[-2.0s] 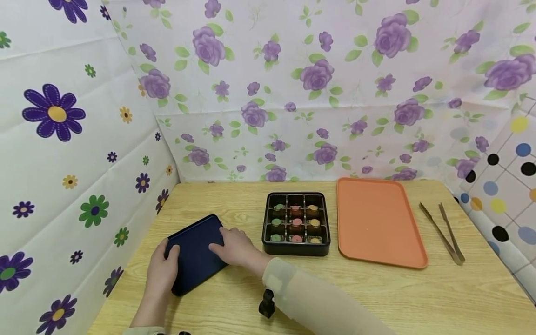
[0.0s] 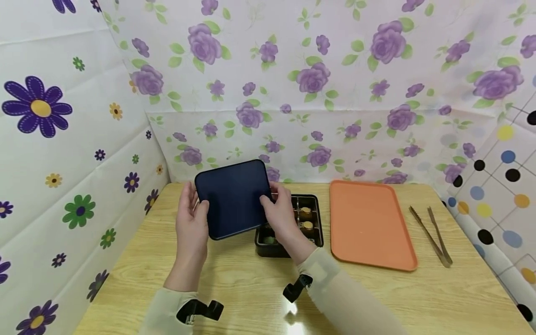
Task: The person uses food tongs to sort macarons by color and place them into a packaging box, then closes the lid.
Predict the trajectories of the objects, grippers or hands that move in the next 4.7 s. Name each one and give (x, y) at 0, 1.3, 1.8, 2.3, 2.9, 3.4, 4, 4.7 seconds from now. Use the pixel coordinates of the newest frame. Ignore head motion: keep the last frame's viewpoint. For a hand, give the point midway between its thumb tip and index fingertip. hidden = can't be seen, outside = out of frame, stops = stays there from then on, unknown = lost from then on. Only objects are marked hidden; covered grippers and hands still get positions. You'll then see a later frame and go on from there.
dark blue square box lid: (235, 198) (253, 187) (272, 185) (289, 201) (289, 213) (289, 218) (290, 219) hidden
left hand: (196, 189) (218, 190) (236, 192) (257, 210) (260, 225) stops
right hand: (261, 187) (287, 173) (307, 179) (312, 198) (310, 211) (313, 218) (315, 219) unknown

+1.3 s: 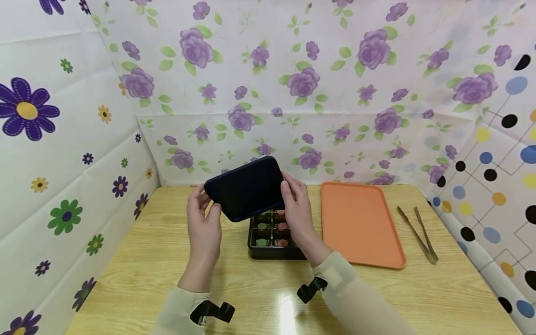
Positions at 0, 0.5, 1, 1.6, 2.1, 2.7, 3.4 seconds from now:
dark blue square box lid: (245, 189) (265, 187) (281, 203) (281, 215) (281, 220) (282, 220) hidden
left hand: (211, 192) (229, 194) (249, 211) (253, 227) stops
right hand: (279, 175) (298, 181) (303, 199) (302, 212) (305, 219) (307, 220) unknown

